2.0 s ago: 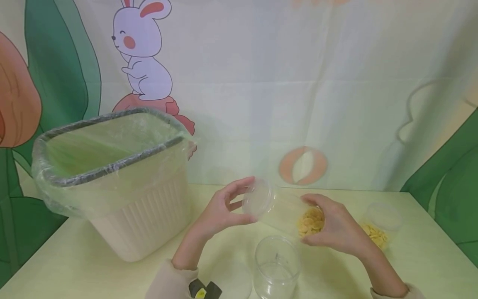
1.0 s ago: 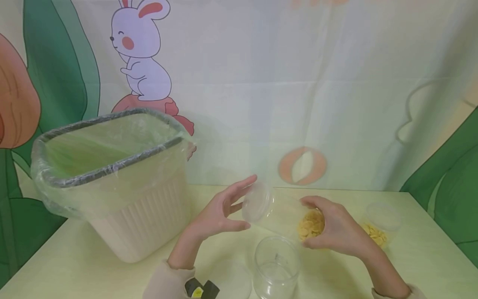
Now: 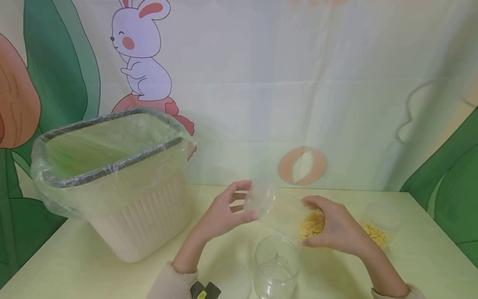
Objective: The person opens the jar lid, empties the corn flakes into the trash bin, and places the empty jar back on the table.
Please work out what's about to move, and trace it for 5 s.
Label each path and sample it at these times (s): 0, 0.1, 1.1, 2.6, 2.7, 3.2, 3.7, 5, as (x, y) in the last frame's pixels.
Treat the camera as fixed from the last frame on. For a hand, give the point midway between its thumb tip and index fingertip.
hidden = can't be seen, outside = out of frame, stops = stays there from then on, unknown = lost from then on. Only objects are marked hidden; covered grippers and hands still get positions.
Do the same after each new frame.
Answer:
tall clear plastic jar with corn flakes: (287, 213) (287, 213) (292, 211) (315, 194) stops
clear round jar lid: (258, 201) (259, 201) (256, 197) (249, 195) (252, 197) (258, 199) (264, 203) (271, 215)
left hand: (255, 195) (255, 195) (252, 191) (254, 188) (257, 189) (262, 192) (265, 195) (270, 206)
right hand: (296, 215) (296, 215) (301, 214) (314, 201) stops

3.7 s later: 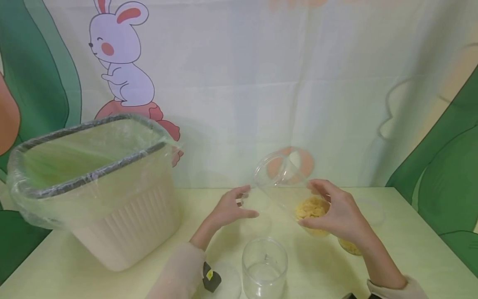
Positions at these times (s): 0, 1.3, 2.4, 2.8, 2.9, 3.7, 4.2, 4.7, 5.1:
clear round jar lid: (252, 203) (260, 214) (260, 219) stops
left hand: (253, 195) (259, 205) (257, 211) (258, 209) (258, 208) (254, 201) (250, 197) (243, 195) (238, 193)

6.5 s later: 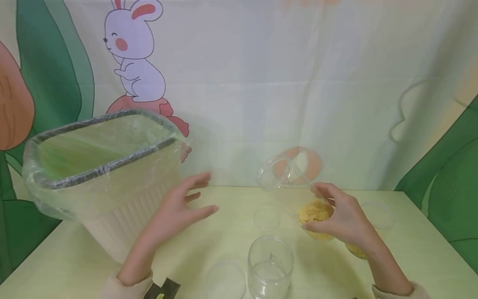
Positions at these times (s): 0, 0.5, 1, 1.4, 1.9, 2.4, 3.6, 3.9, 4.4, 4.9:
tall clear plastic jar with corn flakes: (302, 194) (302, 194) (300, 195) (300, 195) (300, 195) (299, 195) (297, 195) (297, 195) (296, 196) (292, 189)
left hand: (216, 187) (204, 184) (192, 179) (180, 174) (158, 170) (129, 165) (67, 165) (56, 168) (48, 166) (55, 168)

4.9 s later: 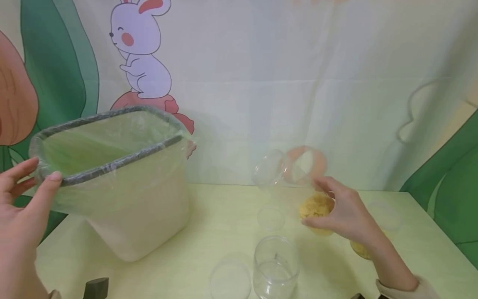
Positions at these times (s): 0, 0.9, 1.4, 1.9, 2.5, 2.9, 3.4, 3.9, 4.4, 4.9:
tall clear plastic jar with corn flakes: (299, 189) (276, 168) (261, 156) (246, 146) (227, 136) (213, 131) (198, 127) (183, 121) (171, 117) hidden
right hand: (300, 197) (285, 176) (274, 165) (262, 155) (244, 145) (232, 140) (221, 133) (212, 127) (202, 123) unknown

